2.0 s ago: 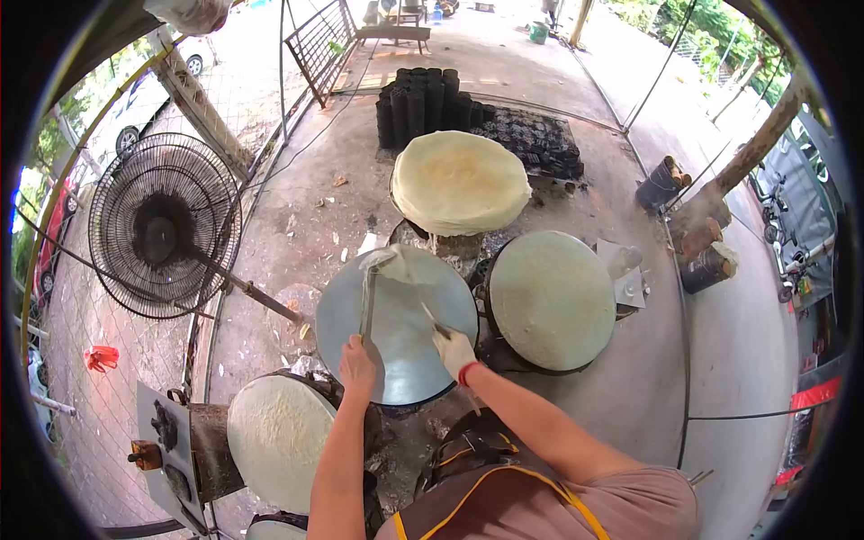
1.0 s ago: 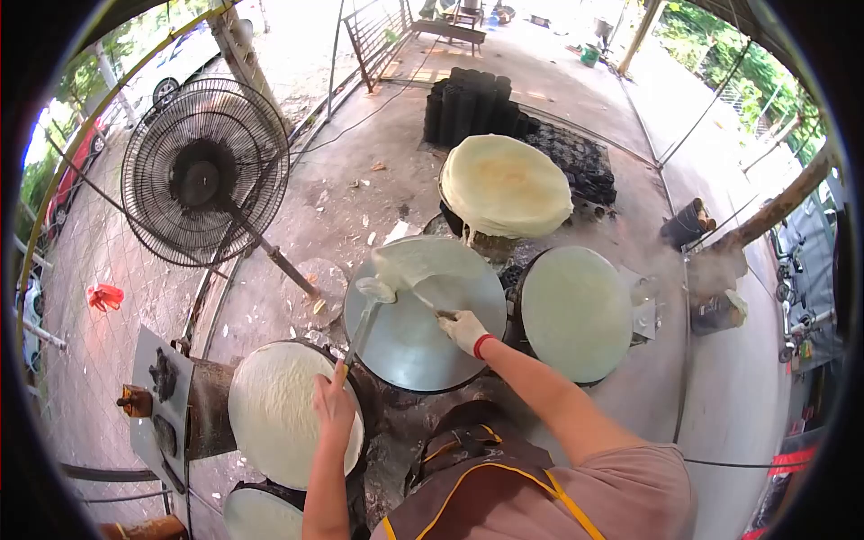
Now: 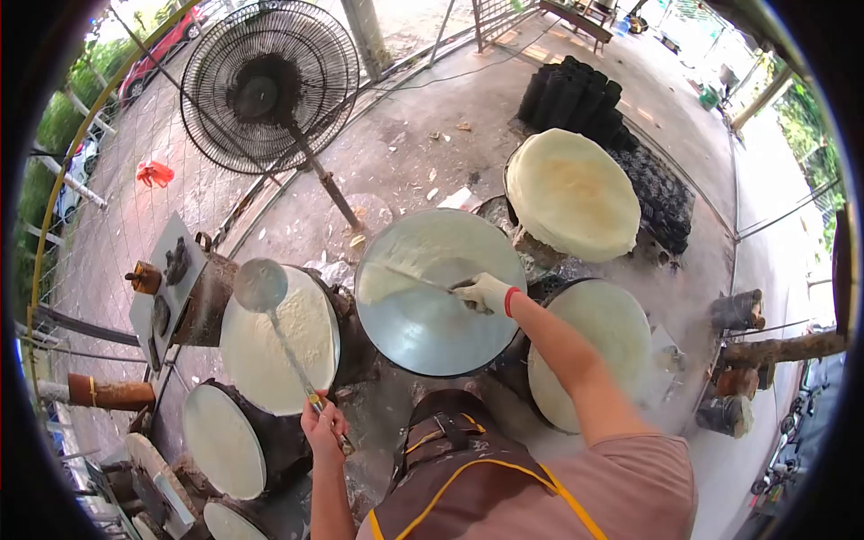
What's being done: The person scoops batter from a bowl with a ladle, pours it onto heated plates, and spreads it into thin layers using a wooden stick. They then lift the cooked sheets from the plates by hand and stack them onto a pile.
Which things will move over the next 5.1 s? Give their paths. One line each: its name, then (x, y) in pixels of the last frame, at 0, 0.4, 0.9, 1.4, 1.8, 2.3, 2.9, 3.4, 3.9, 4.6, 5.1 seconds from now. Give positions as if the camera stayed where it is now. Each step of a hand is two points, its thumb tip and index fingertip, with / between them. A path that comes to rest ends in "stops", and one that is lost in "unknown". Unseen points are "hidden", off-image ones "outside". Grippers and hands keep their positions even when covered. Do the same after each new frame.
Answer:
long-handled metal ladle: (286, 348) (293, 409) (316, 439) (295, 458) (252, 473) (248, 474) (296, 483) (386, 482) (350, 463) (350, 451) (395, 446)
flat wooden spreading stick: (445, 289) (477, 263) (463, 311) (479, 359) (376, 405) (403, 400) (452, 409) (503, 384) (511, 311) (488, 398) (492, 338)
left hand: (328, 403)/(324, 391) (335, 450)/(330, 441) (356, 476)/(352, 465) (326, 496)/(325, 486) (277, 510)/(276, 501) (270, 512)/(271, 501) (318, 521)/(318, 510) (404, 527)/(406, 512) (374, 516)/(372, 499) (361, 499)/(361, 485) (404, 492)/(403, 480)
right hand: (456, 294)/(454, 295) (477, 264)/(474, 270) (480, 308)/(487, 317) (498, 366)/(494, 366) (366, 391)/(365, 389) (398, 400)/(398, 402) (446, 421)/(448, 416) (504, 393)/(503, 390) (513, 314)/(517, 304) (489, 408)/(488, 399) (489, 344)/(490, 332)

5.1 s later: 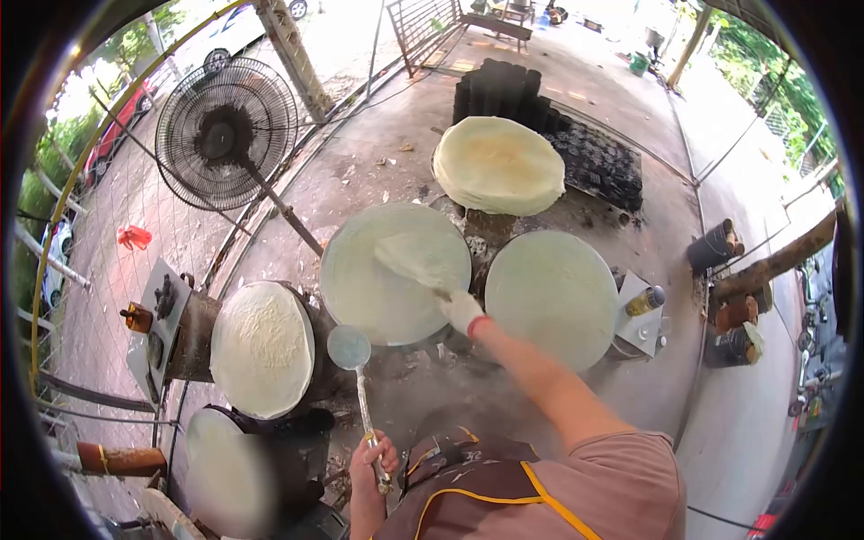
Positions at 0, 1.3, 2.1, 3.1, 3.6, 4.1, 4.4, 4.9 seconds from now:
long-handled metal ladle: (363, 398) (365, 370) outside (201, 494) (226, 491) (287, 439) (296, 431) outside
flat wooden spreading stick: (440, 293) (453, 341) (203, 414) (292, 319) (266, 284) (431, 114) (486, 194) (379, 281)
thin round cooked sheet: (262, 348) (262, 348) (262, 348) (262, 348) (245, 333) hidden hidden hidden
thin round cooked sheet: (229, 470) (229, 470) (221, 469) (262, 352) (250, 324) (489, 163) stops
left hand: (380, 446)/(379, 435) (382, 406)/(386, 400) outside (216, 517)/(218, 510) (243, 510)/(245, 505) (305, 462)/(308, 456) (317, 459)/(321, 457) outside
right hand: (438, 297)/(439, 289) (447, 345)/(443, 333) (208, 422)/(214, 413) (288, 333)/(304, 318) (256, 306)/(260, 302) (458, 117)/(461, 115) (498, 193)/(497, 193) (386, 289)/(375, 274)

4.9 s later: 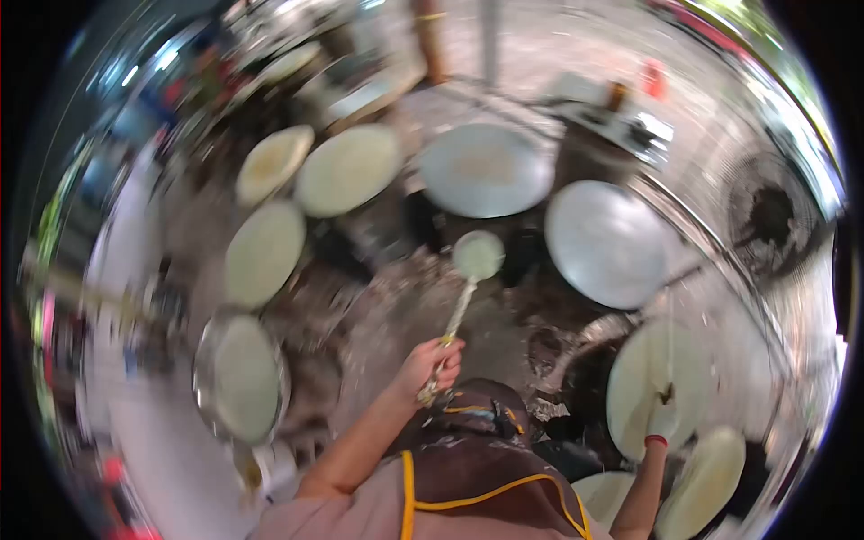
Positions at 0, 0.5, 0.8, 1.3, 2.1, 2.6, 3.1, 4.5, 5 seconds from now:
long-handled metal ladle: (460, 308) (247, 401) (242, 407) (173, 368) (267, 287) (564, 234) (628, 244) (591, 180) (558, 170)
flat wooden spreading stick: (668, 385) (285, 348) (247, 365) (193, 363) (338, 297) (558, 293) (623, 303) (616, 256) (620, 237)
left hand: (453, 343)/(461, 346) (260, 413)/(263, 416) (253, 423)/(255, 425) (181, 381)/(185, 387) (263, 310)/(255, 316) (530, 268)/(530, 263) (601, 250)/(603, 246) (542, 168)/(565, 167) (519, 184)/(525, 178)
right hand: (661, 391)/(673, 381) (284, 353)/(286, 348) (247, 365)/(255, 363) (190, 359)/(194, 366) (348, 313)/(345, 297) (555, 326)/(560, 315) (611, 306)/(615, 312) (613, 257)/(615, 259) (619, 248)/(617, 251)

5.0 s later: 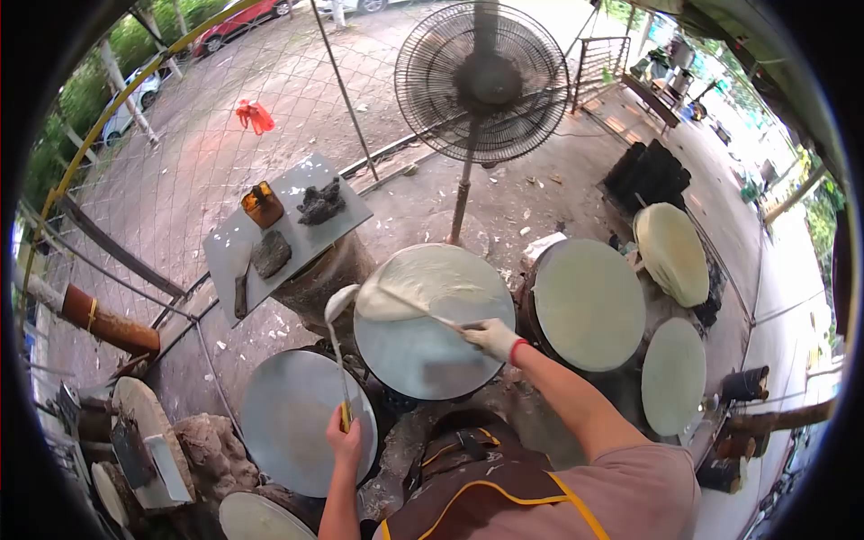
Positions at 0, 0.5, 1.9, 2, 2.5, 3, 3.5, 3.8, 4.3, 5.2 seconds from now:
long-handled metal ladle: (337, 358) (347, 385) (432, 428) (416, 439) (310, 512) (335, 528) (430, 508) (483, 475) (469, 465) (471, 450)
flat wooden spreading stick: (448, 323) (444, 310) (506, 363) (509, 374) (412, 437) (462, 426) (512, 389) (522, 356) (516, 319) (514, 315)
left hand: (349, 419)/(340, 405) (380, 429)/(373, 424) (450, 483)/(439, 471) (441, 491)/(429, 480) outside/(352, 539) outside (464, 537)/(464, 531) (516, 515)/(507, 505) (497, 511)/(490, 500) (487, 488)/(487, 483)
right hand: (465, 335)/(461, 332) (457, 309)/(453, 311) (515, 367)/(508, 367) (517, 393)/(507, 388) (406, 443)/(410, 441) (461, 430)/(461, 429) (518, 403)/(515, 399) (530, 370)/(528, 368) (519, 329)/(518, 318) (517, 330)/(512, 324)

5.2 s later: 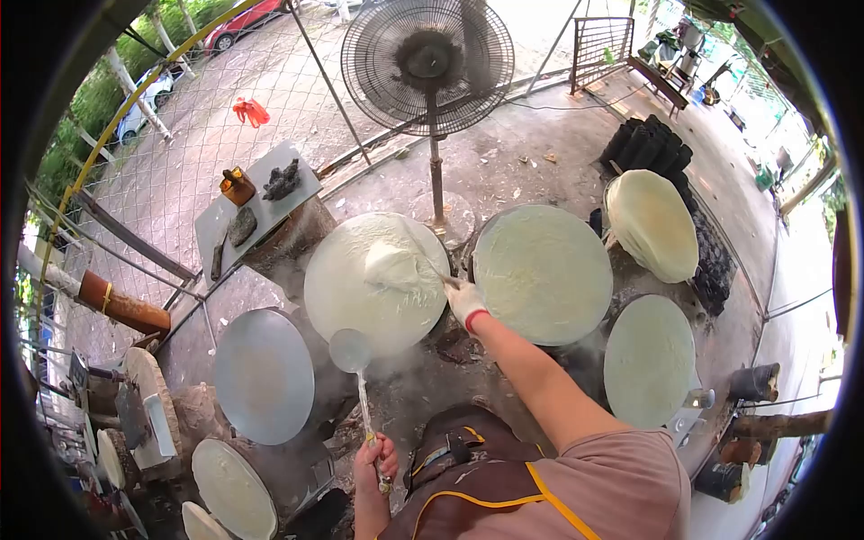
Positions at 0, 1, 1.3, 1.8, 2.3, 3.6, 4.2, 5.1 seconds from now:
long-handled metal ladle: (363, 398) (340, 365) (349, 390) (250, 364) (229, 366) (214, 425) (220, 448) (247, 511)
flat wooden spreading stick: (443, 277) (447, 314) (423, 346) (330, 363) (279, 365) (248, 367) (246, 385) (250, 349)
left hand: (375, 442)/(378, 437) (362, 418)/(361, 413) (360, 415)/(359, 421) (277, 400)/(275, 398) (241, 403)/(234, 396) (232, 466)/(217, 449) (252, 482)/(241, 477) (277, 515)/(275, 514)
right hand: (443, 291)/(442, 286) (453, 335)/(447, 330) (433, 355)/(427, 345) (334, 374)/(335, 362) (282, 375)/(287, 367) (256, 374)/(262, 370) (252, 382)/(258, 378) (251, 348)/(259, 352)

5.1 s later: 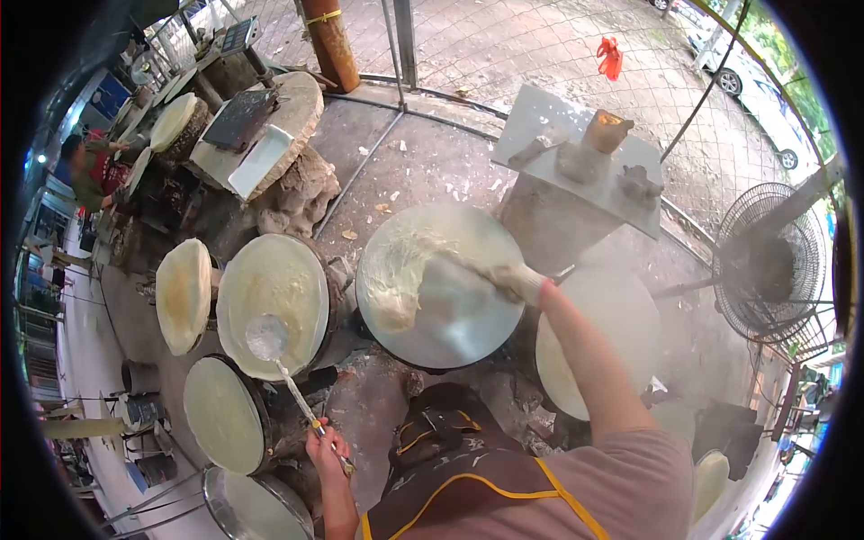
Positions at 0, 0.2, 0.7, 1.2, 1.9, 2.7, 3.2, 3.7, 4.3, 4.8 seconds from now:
long-handled metal ladle: (294, 389) (302, 397) (320, 417) (285, 423) (250, 435) (352, 455) (380, 448) (361, 432) (374, 427) (391, 425)
flat wooden spreading stick: (486, 273) (459, 313) (485, 305) (435, 391) (391, 397) (471, 397) (511, 378) (502, 360) (496, 342) (509, 312)
left hand: (329, 428)/(324, 421) (334, 433)/(330, 426) (346, 453)/(345, 443) (294, 460)/(299, 445) (257, 474)/(261, 470) (361, 499)/(363, 490) (386, 496)/(387, 487) (362, 476)/(364, 466) (371, 469)/(374, 462) (387, 456)/(388, 465)
right hand: (490, 277)/(489, 286) (476, 312)/(475, 318) (495, 307)/(495, 312) (430, 403)/(429, 396) (382, 396)/(386, 392) (475, 415)/(476, 407) (512, 397)/(514, 391) (489, 359)/(492, 348) (498, 352)/(497, 344) (504, 320)/(502, 315)

